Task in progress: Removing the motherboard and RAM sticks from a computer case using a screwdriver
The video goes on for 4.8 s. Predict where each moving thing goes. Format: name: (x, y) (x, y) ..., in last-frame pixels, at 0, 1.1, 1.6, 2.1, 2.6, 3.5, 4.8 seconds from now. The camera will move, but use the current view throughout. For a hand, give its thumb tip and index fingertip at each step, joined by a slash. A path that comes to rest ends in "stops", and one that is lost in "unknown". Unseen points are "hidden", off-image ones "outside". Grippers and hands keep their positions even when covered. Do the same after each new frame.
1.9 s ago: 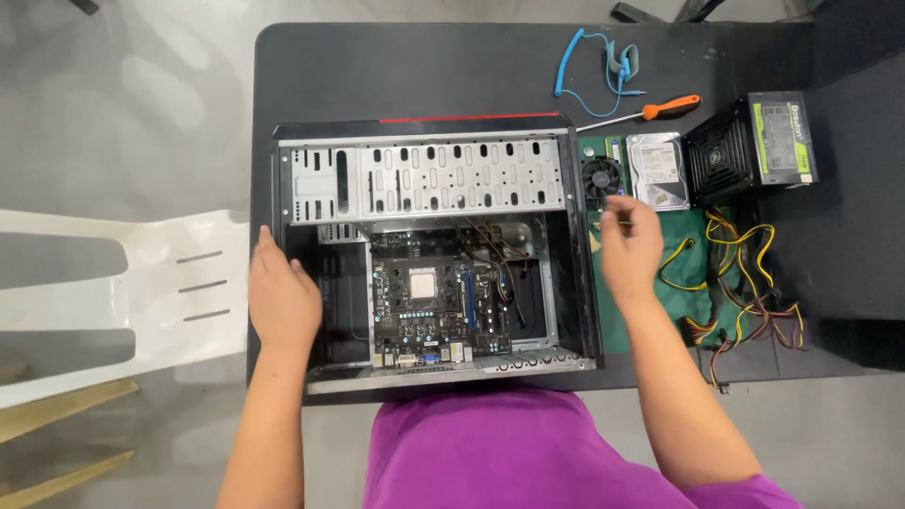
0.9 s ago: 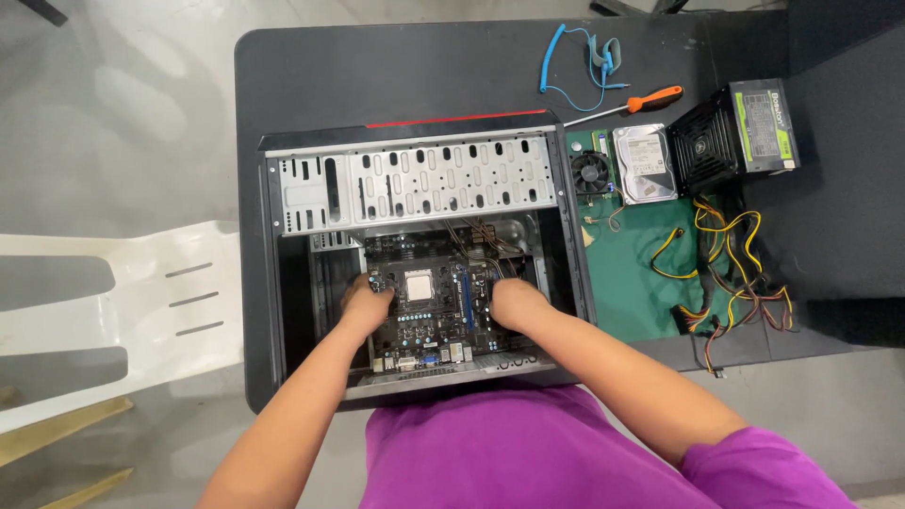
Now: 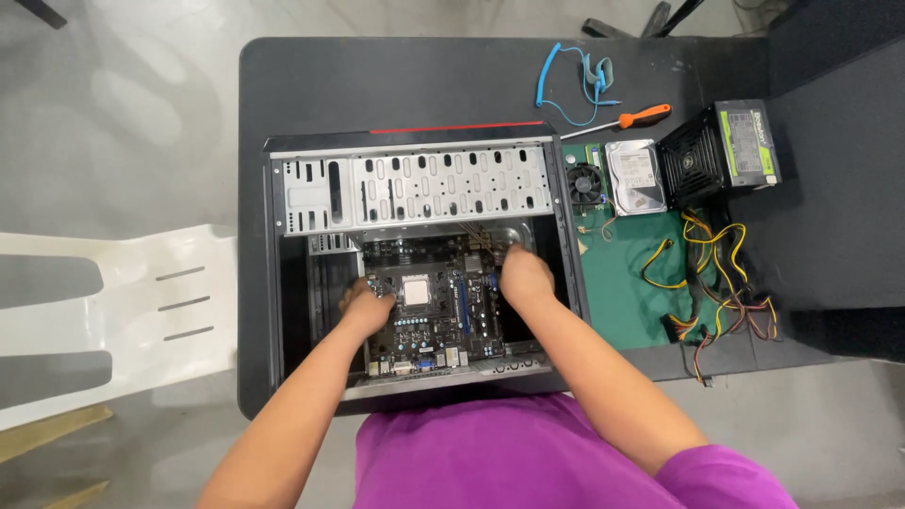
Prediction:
black motherboard: (430, 314) (429, 313) (430, 312) (432, 310) (435, 306) (443, 294) (426, 379)
left hand: (392, 297)/(366, 287) (390, 294)/(366, 287) (383, 299)/(367, 286) (383, 304)/(366, 281) (382, 297)/(377, 280) (381, 284)/(374, 267) (367, 381)/(338, 346)
right hand: (516, 268)/(518, 265) (491, 291)/(495, 289) (490, 299)/(501, 304) (482, 290)/(502, 301) (503, 302)/(509, 319) (494, 279)/(516, 282) (525, 348)/(528, 343)

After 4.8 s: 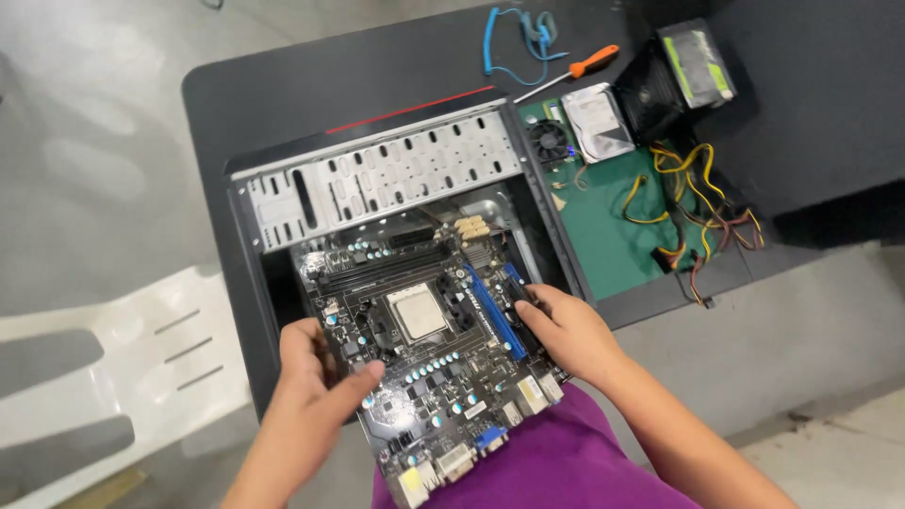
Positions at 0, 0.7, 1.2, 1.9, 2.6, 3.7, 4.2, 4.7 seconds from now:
black motherboard: (431, 353) outside (859, 144) (696, 206) (749, 176) (779, 151) stops
yellow and black power supply cable bundle: (693, 212) (698, 210) (688, 203) (701, 201) (706, 200) (705, 196) (708, 194) (715, 192)
black and orange handled screwdriver: hidden hidden (539, 187) (539, 187) (539, 187) (538, 165) (516, 153) (534, 161)
left hand: (373, 366)/(338, 340) (592, 236)/(548, 215) (617, 244)/(585, 232) (556, 256)/(543, 249) (579, 242)/(556, 248) (554, 178)/(544, 182) (540, 186)/(520, 175) (589, 179)/(560, 191)
right hand: (521, 303)/(523, 300) (628, 247)/(628, 211) (679, 242)/(678, 239) (735, 265)/(718, 247) (658, 271)/(662, 253) (671, 247)/(679, 242) (677, 232)/(685, 227) (673, 216)/(677, 187)

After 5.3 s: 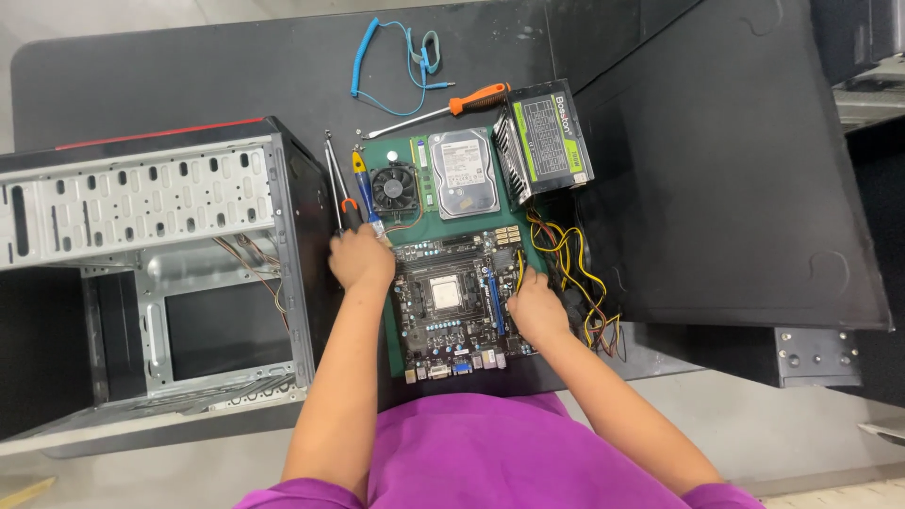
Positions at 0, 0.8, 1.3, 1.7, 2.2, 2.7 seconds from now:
blue and yellow handled brush: (368, 194) (380, 189) (391, 212) (375, 192) (378, 181) (378, 209)
left hand: (377, 242)/(371, 240) (388, 222)/(367, 226) (399, 234)/(387, 236) (395, 204)/(393, 209) (399, 193)/(400, 200) (413, 205)/(385, 220)
right hand: (518, 297)/(533, 271) (515, 292)/(530, 267) (505, 283)/(522, 262) (506, 284)/(523, 268) (506, 283)/(524, 268) (513, 280)/(525, 265)

